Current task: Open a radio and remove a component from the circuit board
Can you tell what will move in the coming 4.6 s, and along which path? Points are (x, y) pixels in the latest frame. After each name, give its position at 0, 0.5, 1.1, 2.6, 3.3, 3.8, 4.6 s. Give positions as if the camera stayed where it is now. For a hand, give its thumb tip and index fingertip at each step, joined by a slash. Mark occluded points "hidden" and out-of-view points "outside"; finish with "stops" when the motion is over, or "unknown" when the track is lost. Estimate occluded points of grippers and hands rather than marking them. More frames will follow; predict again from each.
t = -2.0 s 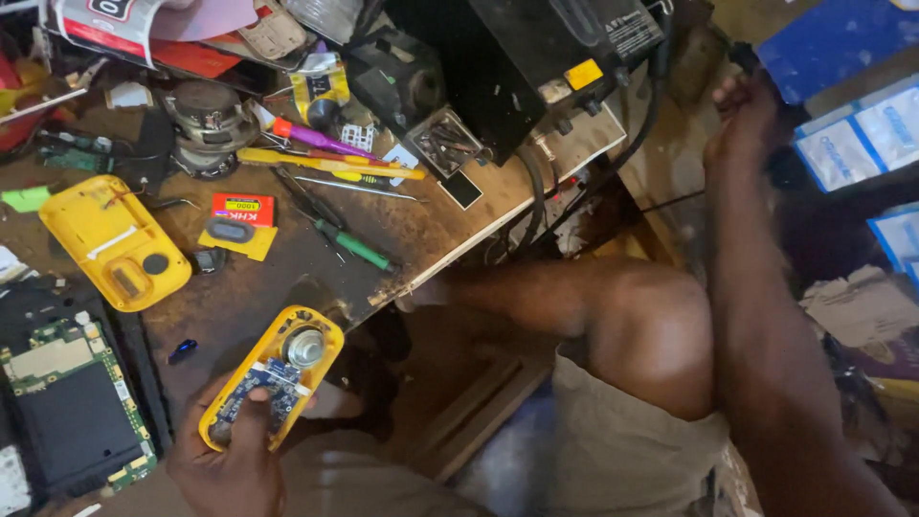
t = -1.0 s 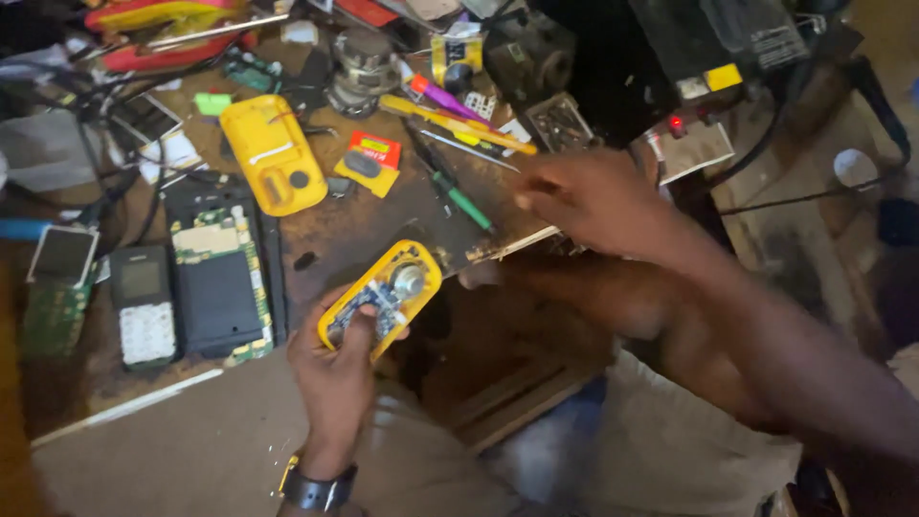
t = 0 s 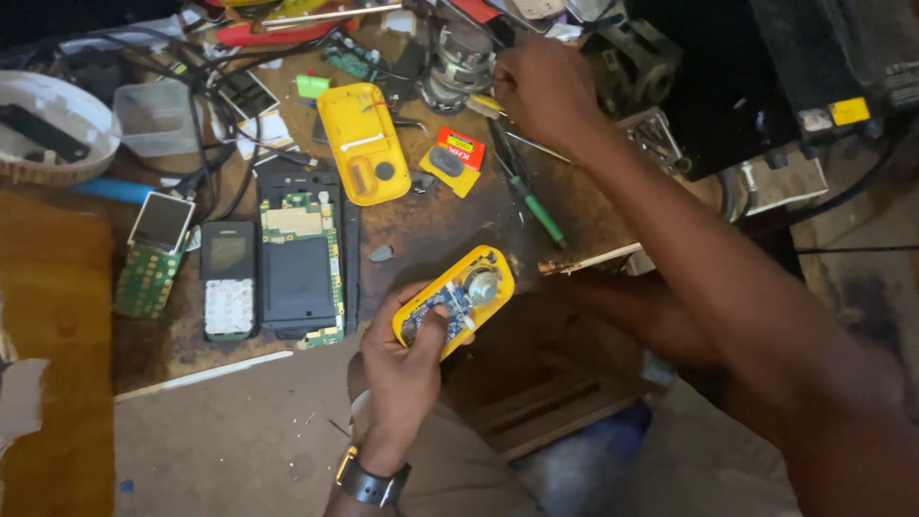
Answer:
metal nail clipper: hidden hidden (523, 260) (471, 318) (476, 318) (477, 319) (462, 306)
left hand: (447, 307)/(440, 287) (447, 311)/(441, 291) (444, 311)/(440, 289) (463, 347)/(441, 286) (448, 336)/(439, 289) (439, 332)/(441, 292) (434, 332)/(443, 294)
right hand: (511, 83)/(514, 91) (518, 73)/(553, 78) (519, 290)/(523, 273) (490, 318)/(472, 300) (489, 318)/(476, 304) (495, 318)/(476, 309) (469, 318)/(465, 313)

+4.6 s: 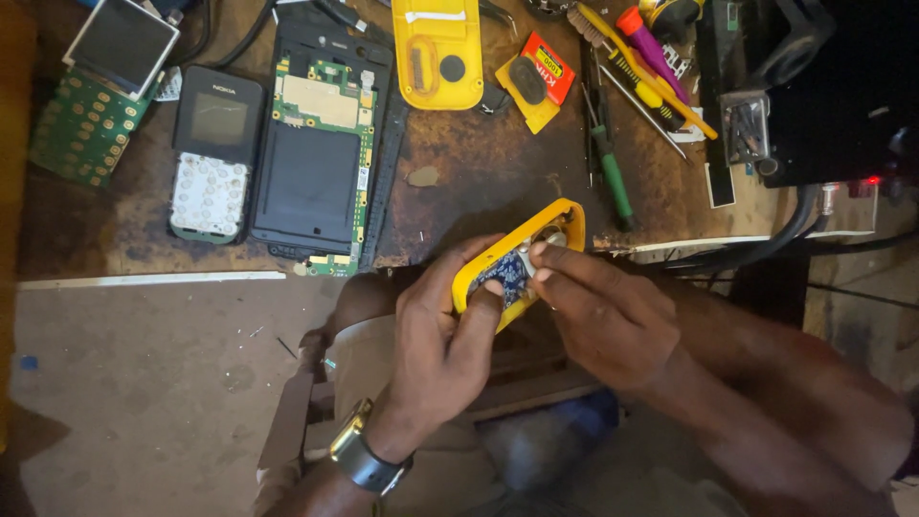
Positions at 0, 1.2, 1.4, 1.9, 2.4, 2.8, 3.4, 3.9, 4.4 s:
metal nail clipper: (528, 263) (521, 263) (542, 282) (534, 279) (528, 283) (526, 283) (524, 271) (526, 266) (534, 263)
left hand: (492, 285)/(505, 242) (486, 277)/(500, 238) (489, 277)/(497, 233) (497, 289)/(494, 225) (501, 294)/(496, 225) (503, 294)/(496, 223) (501, 296)/(502, 229) (496, 278)/(518, 234) (497, 278)/(512, 233)
right hand: (532, 278)/(533, 272) (534, 289)/(528, 276) (549, 292)/(550, 264) (535, 283)/(546, 266) (543, 288)/(543, 268) (538, 287)/(539, 271) (529, 283)/(526, 274) (548, 311)/(540, 285) (552, 294)/(544, 271)

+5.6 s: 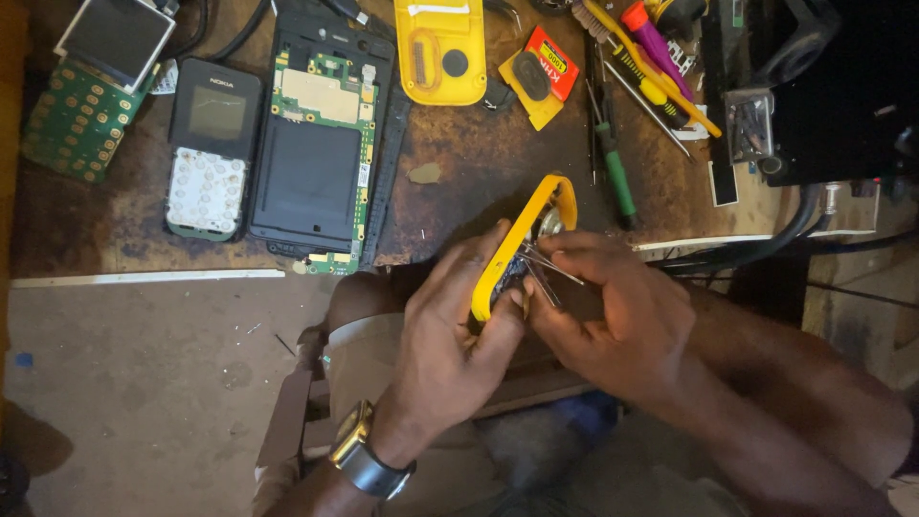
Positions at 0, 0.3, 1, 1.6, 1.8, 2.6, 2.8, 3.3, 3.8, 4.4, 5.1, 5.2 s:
yellow radio body with circuit board: (523, 247) (522, 248) (523, 270) (531, 288) (530, 291) (525, 267) (528, 254) (526, 255) (527, 277) (517, 271) (524, 264) (524, 264)
metal nail clipper: (543, 273) (542, 274) (531, 269) (541, 266) (579, 281) (545, 279) (546, 282) (540, 285) (544, 283) (548, 280) (532, 286) (531, 288)
left hand: (511, 295)/(501, 221) (510, 300)/(499, 222) (501, 290)/(520, 234) (500, 295)/(531, 258) (501, 291)/(529, 264) (510, 296)/(524, 229) (513, 306)/(518, 228) (510, 303)/(515, 232) (499, 287)/(533, 248) (494, 281)/(522, 251) (506, 291)/(515, 233) (506, 296)/(516, 236)
right hand: (536, 282)/(558, 260) (532, 290)/(549, 257) (547, 287)/(537, 264) (571, 302)/(550, 272) (605, 291)/(567, 256) (539, 290)/(548, 253) (542, 288)/(553, 257) (548, 292)/(537, 255) (561, 295)/(539, 269) (536, 294)/(549, 252) (540, 288)/(537, 258) (540, 290)/(538, 261)

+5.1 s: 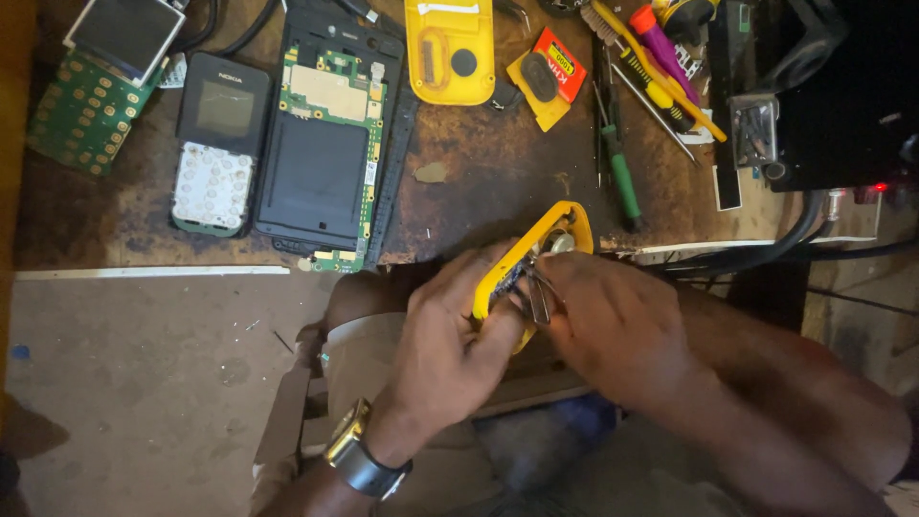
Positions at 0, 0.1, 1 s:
right hand: (546, 294)/(544, 264) (546, 296)/(544, 267) (647, 194)/(653, 179)

